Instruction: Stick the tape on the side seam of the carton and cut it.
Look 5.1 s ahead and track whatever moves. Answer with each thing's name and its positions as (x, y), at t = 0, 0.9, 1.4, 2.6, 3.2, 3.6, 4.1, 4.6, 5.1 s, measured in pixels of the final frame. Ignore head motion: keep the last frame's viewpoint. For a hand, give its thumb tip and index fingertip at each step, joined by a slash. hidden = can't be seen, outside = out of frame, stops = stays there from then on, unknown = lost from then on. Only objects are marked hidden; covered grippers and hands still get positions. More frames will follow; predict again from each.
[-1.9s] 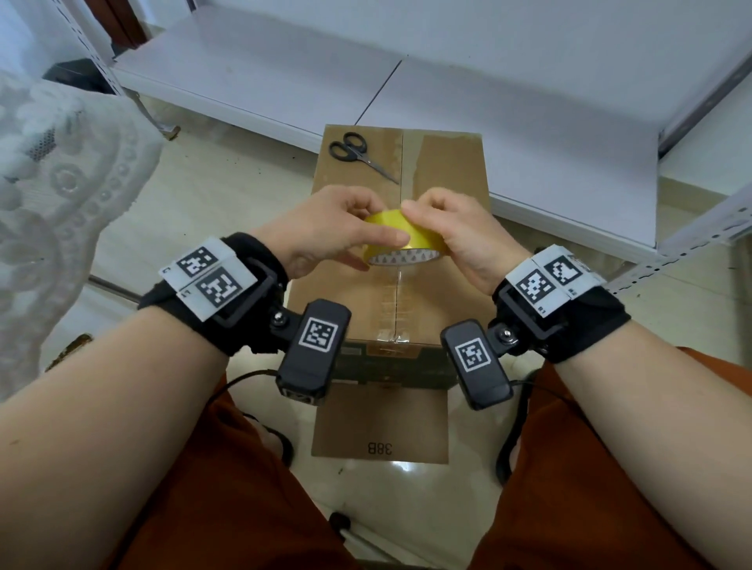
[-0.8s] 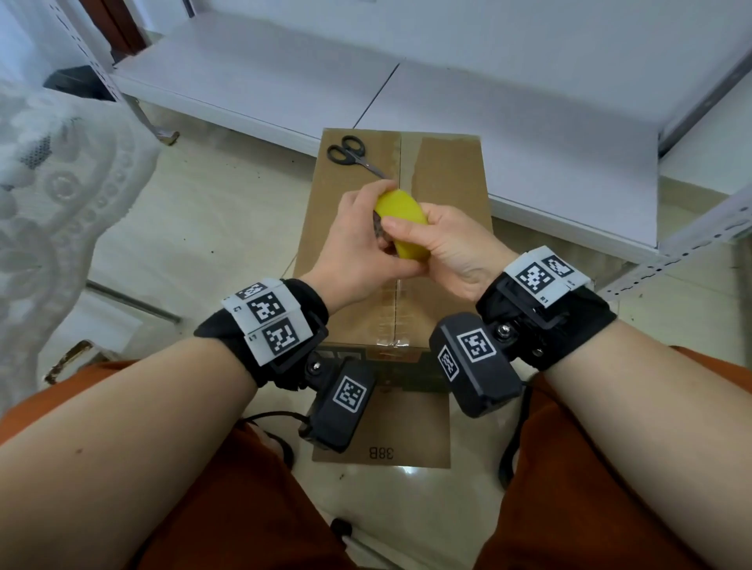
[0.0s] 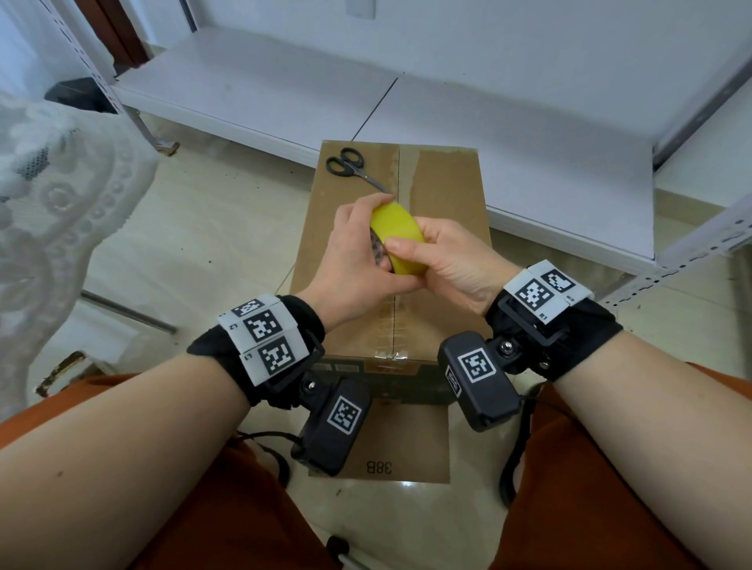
yellow tape roll: (397, 237) (395, 236) (392, 229) (391, 241) (384, 239) (384, 237) (395, 245) (392, 251) (397, 261)
left hand: (422, 283)/(390, 197) (422, 283)/(391, 197) (420, 275)/(390, 189) (415, 284)/(385, 200) (412, 283)/(384, 201) (421, 280)/(382, 193) (382, 234)/(378, 227) (367, 230)/(368, 236) (377, 236)/(375, 235)
right hand: (383, 243)/(376, 245) (386, 242)/(377, 244) (388, 225)/(377, 236) (383, 227)/(372, 250) (389, 228)/(367, 244) (394, 226)/(369, 239) (397, 234)/(378, 237) (375, 276)/(373, 271) (374, 276)/(377, 275)

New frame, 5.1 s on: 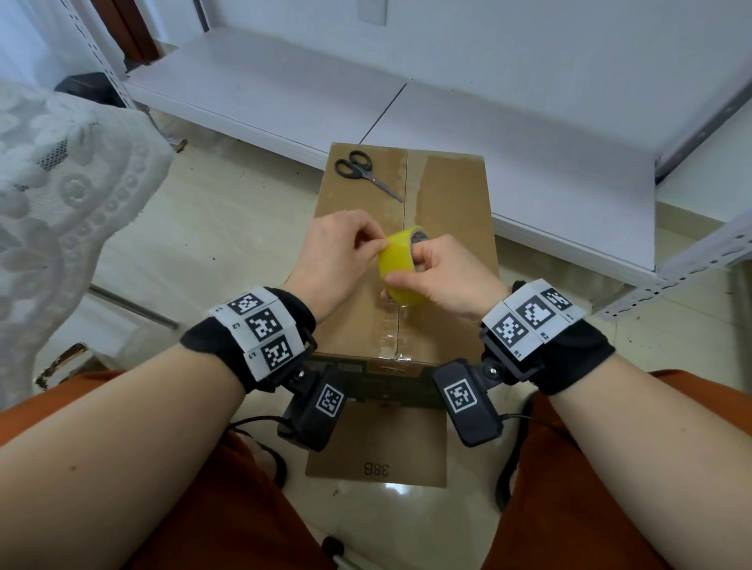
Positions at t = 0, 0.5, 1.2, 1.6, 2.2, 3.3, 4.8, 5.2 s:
yellow tape roll: (404, 263) (401, 268) (403, 267) (406, 271) (406, 281) (396, 261) (320, 295) (332, 310)
left hand: (386, 237)/(383, 237) (382, 244)/(383, 244) (385, 243)/(383, 245) (387, 252)/(388, 257) (386, 256)/(392, 250) (371, 242)/(376, 248) (282, 301)/(288, 302) (280, 319)/(288, 314)
right hand: (382, 277)/(384, 277) (375, 280)/(390, 286) (375, 277)/(394, 285) (378, 280)/(398, 289) (375, 283)/(406, 291) (381, 296)/(403, 268) (322, 298)/(321, 300) (345, 311)/(340, 299)

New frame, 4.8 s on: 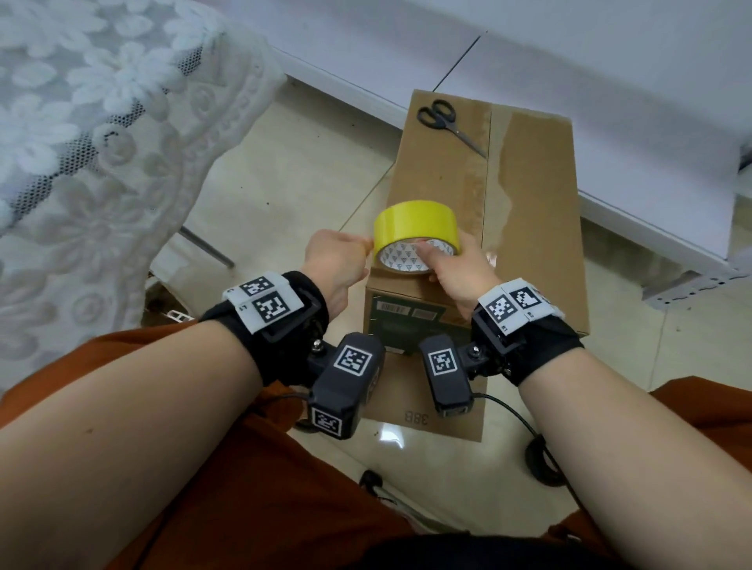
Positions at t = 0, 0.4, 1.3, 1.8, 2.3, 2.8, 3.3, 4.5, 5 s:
yellow tape roll: (416, 236) (422, 254) (439, 253) (441, 265) (435, 270) stops
left hand: (373, 240)/(377, 242) (369, 258)/(374, 254) (377, 262)/(391, 263) (370, 268)/(372, 267) (360, 267)/(358, 268) (358, 261)/(360, 262) (361, 272)/(358, 274) (348, 272)/(359, 262) (385, 267)/(385, 258)
right hand: (415, 240)/(418, 240) (436, 255)/(430, 243) (454, 252)/(450, 251) (463, 269)/(452, 254) (441, 277)/(452, 263) (457, 278)/(449, 263) (451, 281)/(444, 269) (445, 275)/(448, 255) (448, 275)/(455, 293)

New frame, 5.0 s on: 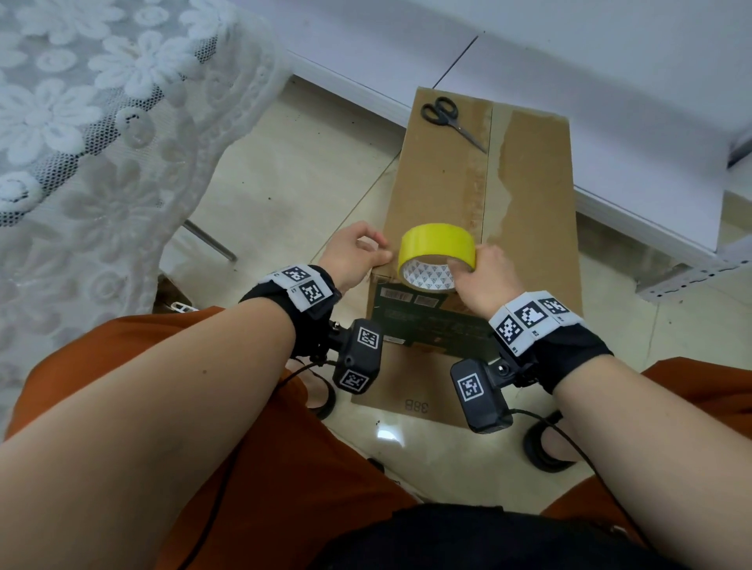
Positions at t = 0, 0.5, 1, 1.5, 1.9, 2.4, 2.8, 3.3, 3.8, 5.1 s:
yellow tape roll: (436, 256) (447, 265) (458, 263) (461, 269) (479, 275) (488, 278) (478, 274) (498, 280) (494, 279) (510, 287)
left hand: (390, 254)/(390, 245) (399, 260)/(412, 236) (403, 264)/(429, 241) (397, 279)/(427, 235) (396, 273)/(422, 234) (411, 266)/(424, 237) (438, 273)/(443, 242) (435, 277)/(440, 243) (443, 281)/(442, 246) (481, 316)/(486, 265)
right hand: (451, 261)/(458, 279) (477, 274)/(466, 251) (466, 269)/(479, 272) (483, 273)/(481, 286) (503, 282)/(501, 295) (513, 285)/(504, 288) (493, 276)/(496, 295) (520, 284)/(512, 295) (512, 280)/(508, 290) (528, 292)/(528, 308)

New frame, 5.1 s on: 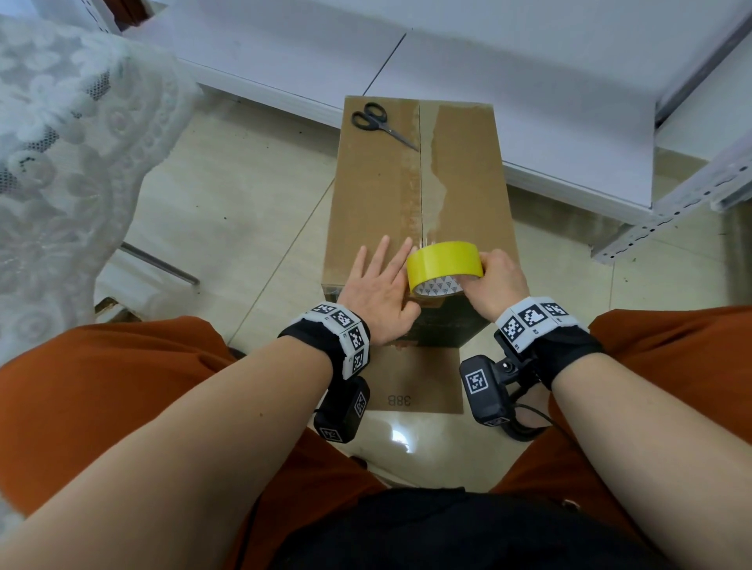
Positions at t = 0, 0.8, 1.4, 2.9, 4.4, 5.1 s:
yellow tape roll: (444, 269) (474, 268) (473, 265) (501, 271) (527, 276) (533, 277)
left hand: (418, 301)/(420, 252) (420, 315)/(430, 249) (413, 329)/(436, 264) (433, 330)/(461, 263) (464, 356)/(488, 275) (476, 353)/(499, 272)
right hand: (461, 271)/(463, 287) (496, 276)/(489, 273) (495, 265)/(504, 272) (528, 273)/(523, 282) (541, 280)/(532, 285) (541, 281)/(536, 274)

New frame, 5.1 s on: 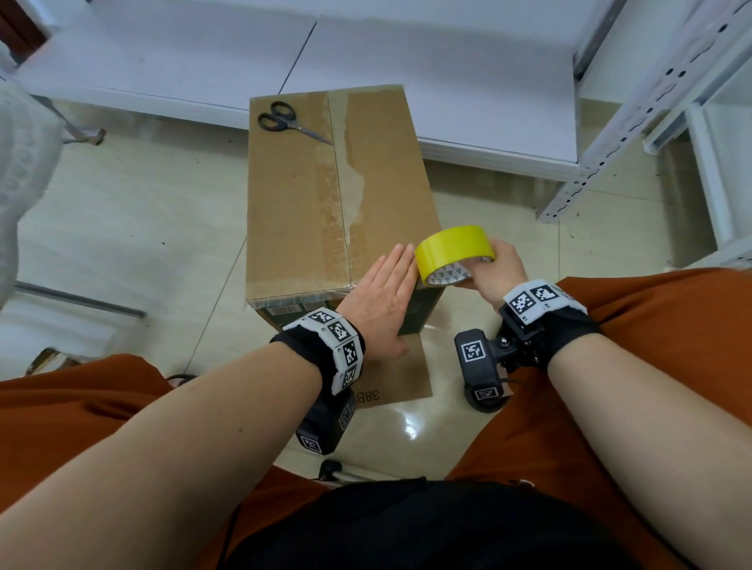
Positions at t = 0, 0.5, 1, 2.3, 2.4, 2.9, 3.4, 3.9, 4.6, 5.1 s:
yellow tape roll: (454, 255) (488, 259) (495, 264) (481, 276) (480, 275) (480, 276) (463, 283) stops
black-handled scissors: (289, 122) (289, 122) (289, 122) (289, 122) (289, 122) (289, 122) (289, 122) (289, 122) (284, 124) (308, 149)
left hand: (408, 341)/(417, 256) (415, 339)/(433, 260) (415, 340)/(441, 266) (426, 318)/(451, 258) (425, 317)/(457, 256) (447, 291)/(457, 256) (394, 214)/(384, 217) (251, 172)/(245, 199) (251, 187)/(254, 183) (318, 172)/(317, 130)
right hand: (462, 258)/(457, 250) (492, 265)/(495, 257) (502, 267)/(509, 264) (477, 283)/(480, 279) (477, 281)/(476, 281) (505, 295)/(493, 281) (475, 188)/(486, 216) (316, 165)/(319, 153) (309, 147)/(318, 147) (332, 144)/(331, 144)

